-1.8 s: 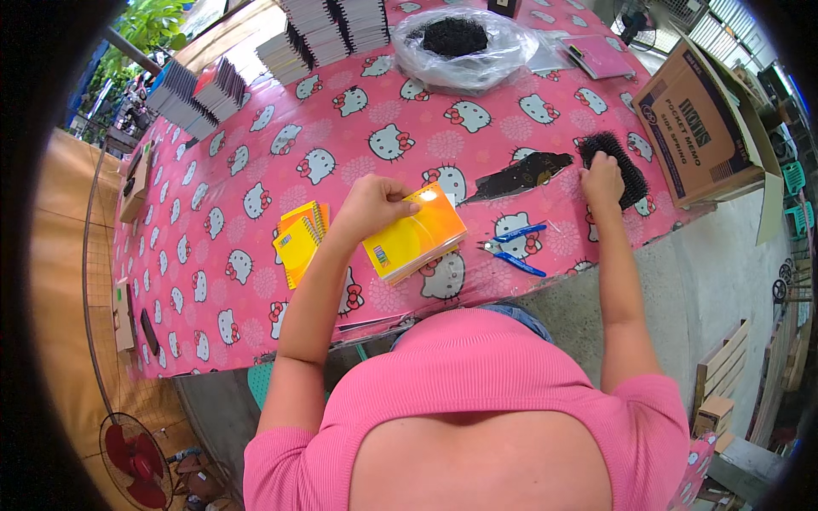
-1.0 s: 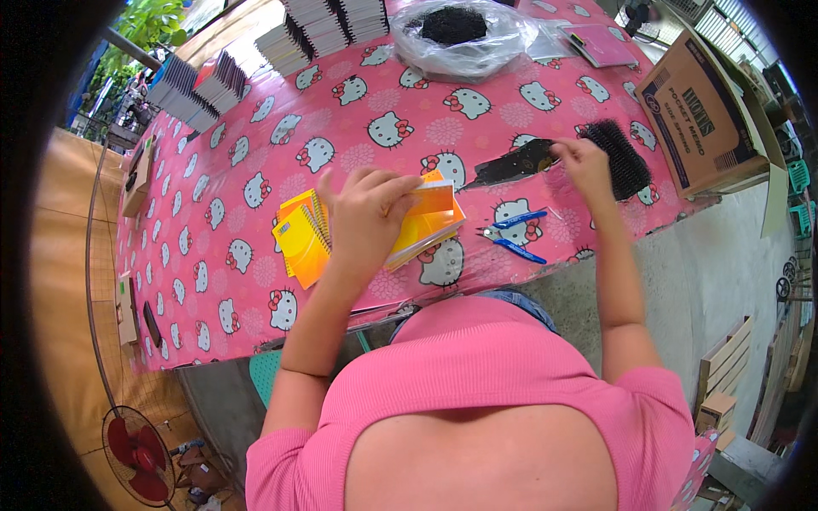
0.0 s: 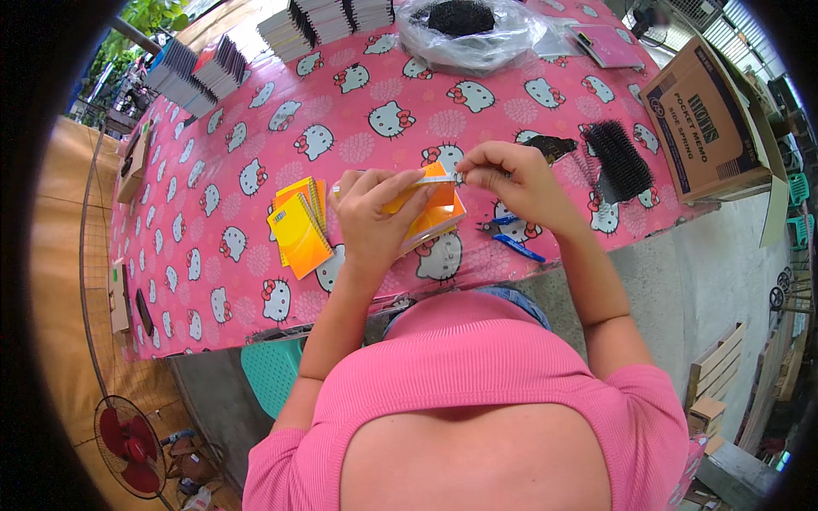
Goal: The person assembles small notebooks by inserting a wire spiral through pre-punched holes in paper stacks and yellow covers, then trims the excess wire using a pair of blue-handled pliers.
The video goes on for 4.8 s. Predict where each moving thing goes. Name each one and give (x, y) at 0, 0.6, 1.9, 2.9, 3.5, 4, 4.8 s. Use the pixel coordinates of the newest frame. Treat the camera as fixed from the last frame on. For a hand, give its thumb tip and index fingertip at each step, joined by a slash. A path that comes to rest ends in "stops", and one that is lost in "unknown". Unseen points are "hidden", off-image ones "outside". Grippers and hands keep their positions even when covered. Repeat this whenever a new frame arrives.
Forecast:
blue-handled pliers: (509, 236) (509, 236) (509, 236) (509, 236) (509, 236) (506, 229) (466, 258)
black wire spiral: (479, 175) (458, 177) (441, 180) (395, 172) (406, 174) (425, 184) (440, 201)
left hand: (423, 195)/(417, 173) (420, 195)/(418, 176) (418, 189)/(412, 144) (388, 191)/(374, 166) (384, 198)/(377, 177) (417, 208)/(405, 203) (428, 240)/(423, 231)
right hand: (468, 184)/(464, 167) (445, 179)/(449, 163) (450, 201)/(456, 176) (411, 201)/(418, 173) (437, 221)/(433, 173) (509, 236)/(524, 204) (482, 250)/(464, 256)

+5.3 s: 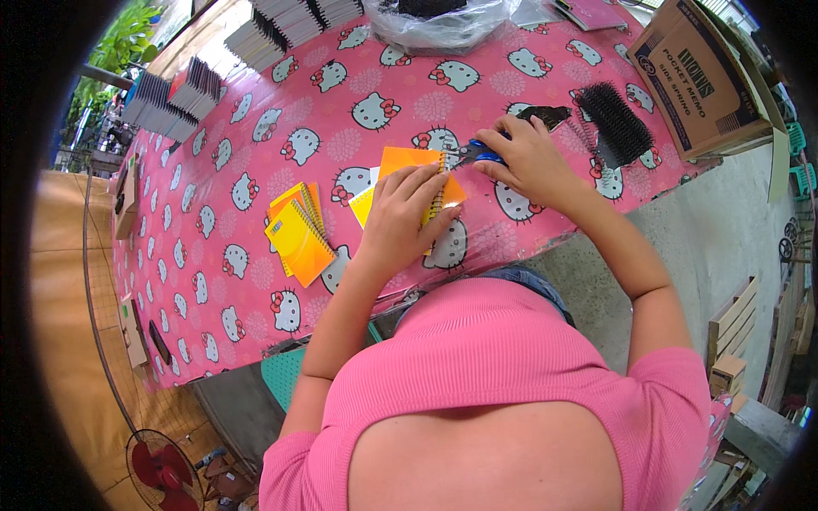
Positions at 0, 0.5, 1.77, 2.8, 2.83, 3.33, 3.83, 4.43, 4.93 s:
blue-handled pliers: (482, 153) (481, 158) (499, 192) stops
yellow-orange pocket notebook: (409, 183) (408, 182) (410, 188) (283, 239) stops
yellow-orange pocket notebook: (367, 204) (367, 204) (367, 204) (414, 200) (414, 199) (407, 187) (407, 185) (399, 187) (400, 189)
black wire spiral: (438, 194) (438, 193) (438, 191) (265, 246) stops
black wire spiral: hidden hidden hidden hidden hidden (562, 126) (485, 154) (479, 161) (460, 164)
left hand: (455, 211)/(443, 175) (450, 209)/(442, 175) (435, 257)/(456, 203) (401, 168)/(395, 155) (403, 170)/(397, 158) (405, 161)/(397, 147) (409, 182)/(409, 165) (425, 184)/(413, 169) (423, 187)/(412, 169)
right hand: (479, 167)/(482, 136) (476, 173)/(497, 154) (475, 183)/(468, 150) (573, 133)/(591, 124) (574, 132)/(590, 125) (566, 120)/(566, 111) (473, 164)/(469, 141) (471, 168)/(465, 154) (442, 174)/(445, 152)

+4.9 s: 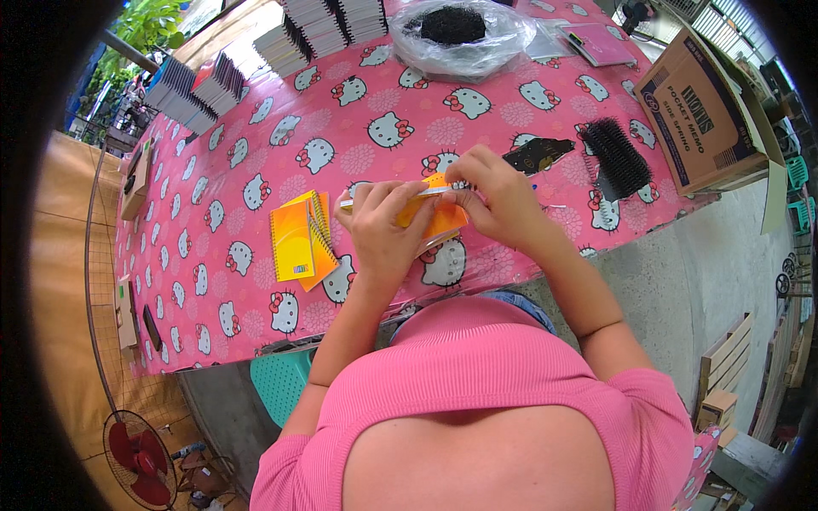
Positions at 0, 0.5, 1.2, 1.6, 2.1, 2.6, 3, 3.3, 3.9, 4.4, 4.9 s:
blue-handled pliers: (499, 214) (499, 214) (499, 214) (499, 214) (499, 214) (499, 214) (499, 214) (499, 214) (510, 224) (479, 243) (487, 250)
yellow-orange pocket notebook: (408, 204) (408, 204) (414, 199) (417, 201) (416, 197) (416, 199) (414, 199) (425, 190) (421, 195) stops
black wire spiral: (465, 187) (448, 190) (443, 188) (435, 181) (422, 181) (412, 174) (398, 177) (428, 163) (447, 199) (446, 193) (446, 203)
left hand: (429, 205)/(420, 187) (429, 204)/(418, 187) (435, 201)/(427, 177) (425, 191)/(413, 145) (424, 193)/(402, 136) (392, 190)/(381, 167) (387, 192)/(379, 169) (389, 192)/(379, 172) (445, 231)/(436, 214) (439, 227)/(429, 211) (436, 246)/(432, 228)
right hand: (448, 194)/(453, 174) (443, 196)/(453, 185) (464, 209)/(460, 188) (451, 206)/(458, 186) (438, 211)/(438, 182) (425, 206)/(431, 173) (409, 214)/(414, 177) (432, 188)/(435, 150) (513, 237)/(518, 208) (480, 264)/(486, 222) (493, 255)/(479, 241)

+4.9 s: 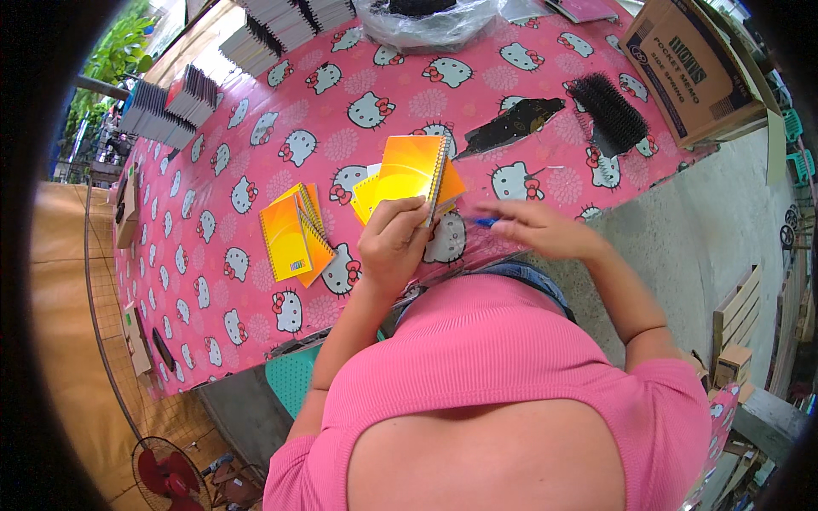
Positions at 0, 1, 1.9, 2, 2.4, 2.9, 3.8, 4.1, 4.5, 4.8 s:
blue-handled pliers: (486, 221) (483, 143) (486, 142) (483, 142) (478, 142) (498, 170) (508, 177) stops
yellow-orange pocket notebook: (410, 175) (411, 173) (411, 174) (411, 174) (412, 173) (414, 171) (284, 246) stops
yellow-orange pocket notebook: (368, 195) (368, 195) (368, 195) (368, 195) (368, 195) (368, 195) (368, 195) (404, 196) (397, 184) (394, 185)
black wire spiral: (437, 178) (440, 186) (441, 185) (440, 185) (443, 181) (446, 175) (300, 233) stops
left hand: (432, 223)/(425, 205) (464, 217)/(447, 170) stops
right hand: (493, 225)/(477, 212) (484, 160)/(483, 129) (492, 157)/(502, 130) (492, 157)/(497, 126) (491, 155)/(493, 126) (504, 181)/(505, 152) outside (533, 45)/(546, 50) (573, 122)/(582, 116) (590, 138)/(587, 126)

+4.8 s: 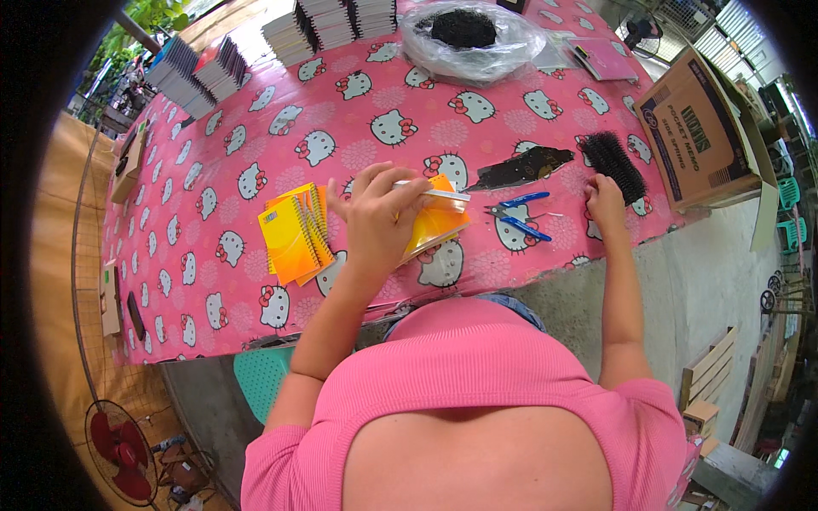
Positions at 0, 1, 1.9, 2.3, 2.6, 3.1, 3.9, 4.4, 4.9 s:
yellow-orange pocket notebook: (419, 204) (422, 198) (421, 200) (429, 202) (429, 205) (425, 203) (413, 209) (413, 213) (405, 171)
black wire spiral: (591, 189) (489, 187) (462, 189) (465, 195) (474, 191) (460, 188) (420, 184) (409, 193) (433, 162)
left hand: (420, 201)/(421, 189) (440, 195)/(426, 179) (438, 202)/(430, 183) (448, 202)/(441, 184) (453, 202)/(444, 175) (449, 199)/(432, 140) (408, 202)/(397, 176) (404, 205)/(398, 183) (424, 210)/(412, 198)
right hand: (591, 190)/(590, 178) (488, 195)/(484, 183) (457, 188)/(466, 183) (473, 221)/(478, 203) (476, 210)/(476, 186) (460, 208)/(462, 183) (439, 222)/(436, 191) (431, 227)/(429, 199) (518, 233)/(524, 203)

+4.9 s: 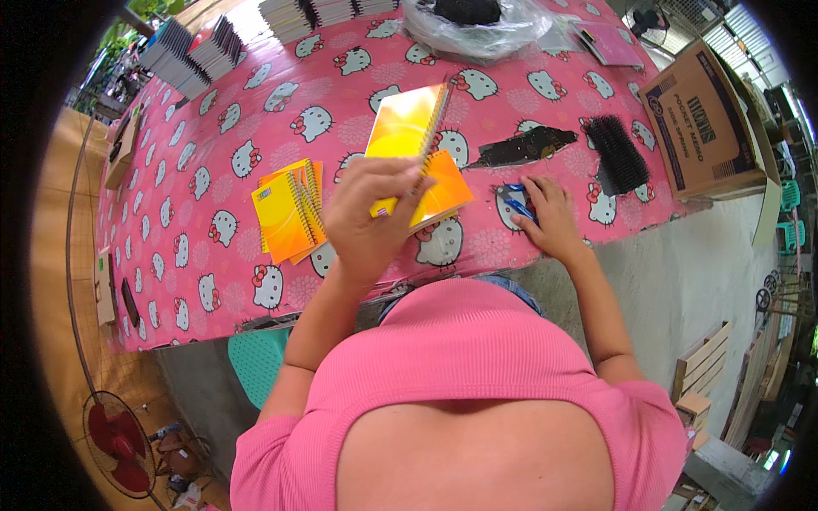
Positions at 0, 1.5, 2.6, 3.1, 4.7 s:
blue-handled pliers: (519, 201) (495, 158) (500, 156) (516, 163) (559, 175)
yellow-orange pocket notebook: (404, 141) (424, 172) (423, 173) (421, 174) (263, 204)
black wire spiral: (433, 134) (448, 187) (448, 187) (446, 184) (243, 215)
left hand: (423, 185)/(410, 172) (455, 199)/(455, 169) (452, 200)/(455, 169) (449, 212)/(453, 173) (254, 227)/(245, 226)
right hand: (518, 213)/(525, 182) (488, 173)/(496, 146) (495, 169)/(509, 140) (507, 170)/(520, 164) outside

